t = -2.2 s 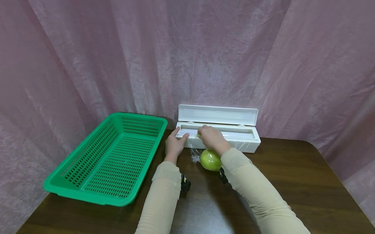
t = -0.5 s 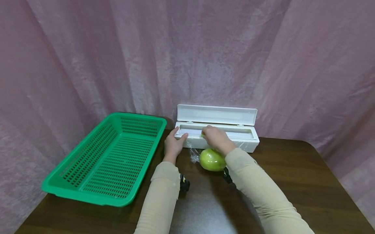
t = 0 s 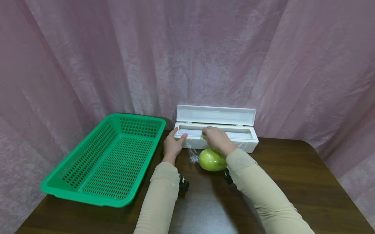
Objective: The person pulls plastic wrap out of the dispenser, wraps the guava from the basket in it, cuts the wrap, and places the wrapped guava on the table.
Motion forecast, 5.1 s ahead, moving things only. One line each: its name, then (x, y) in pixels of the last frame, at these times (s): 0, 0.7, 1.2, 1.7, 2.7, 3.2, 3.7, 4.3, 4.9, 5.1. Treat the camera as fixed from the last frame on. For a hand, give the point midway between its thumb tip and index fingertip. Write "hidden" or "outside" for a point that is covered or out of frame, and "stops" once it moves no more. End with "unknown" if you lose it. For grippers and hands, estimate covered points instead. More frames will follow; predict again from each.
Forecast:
small green slide cutter: (203, 136) (204, 137) (205, 137) (206, 137) (208, 136) (208, 136) stops

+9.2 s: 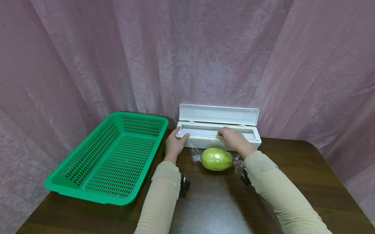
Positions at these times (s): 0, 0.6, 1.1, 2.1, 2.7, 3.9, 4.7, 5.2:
small green slide cutter: (219, 136) (219, 136) (220, 136) (221, 137) (222, 136) (225, 137) (227, 137) (229, 137)

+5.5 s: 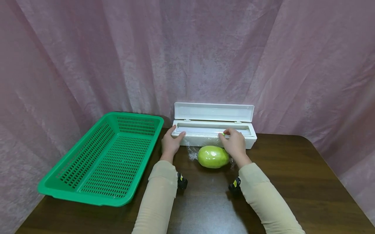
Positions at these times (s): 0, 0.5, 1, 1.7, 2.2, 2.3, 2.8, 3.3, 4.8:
small green slide cutter: (224, 135) (226, 135) (226, 135) (227, 135) (228, 135) (228, 135) (230, 135) (231, 135) (233, 135)
right hand: (219, 134) (221, 133) (222, 134) (223, 133) (224, 133) (224, 133) (225, 134) (226, 134) (228, 134)

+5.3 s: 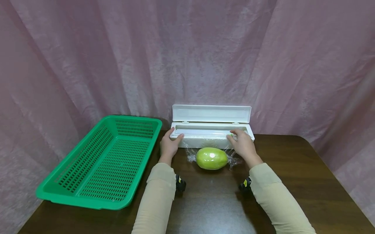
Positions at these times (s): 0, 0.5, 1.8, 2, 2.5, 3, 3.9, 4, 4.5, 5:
right hand: (227, 134) (227, 134) (229, 135) (229, 135) (230, 135) (230, 135) (231, 136) (232, 136) stops

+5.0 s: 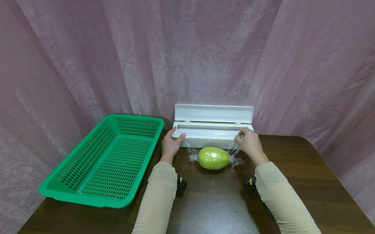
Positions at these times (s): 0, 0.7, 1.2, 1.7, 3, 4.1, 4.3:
small green slide cutter: (241, 136) (245, 137) (246, 137) (247, 138) (254, 137) stops
right hand: (236, 136) (241, 136) (242, 135) (243, 135) (251, 136) (248, 141) (243, 140)

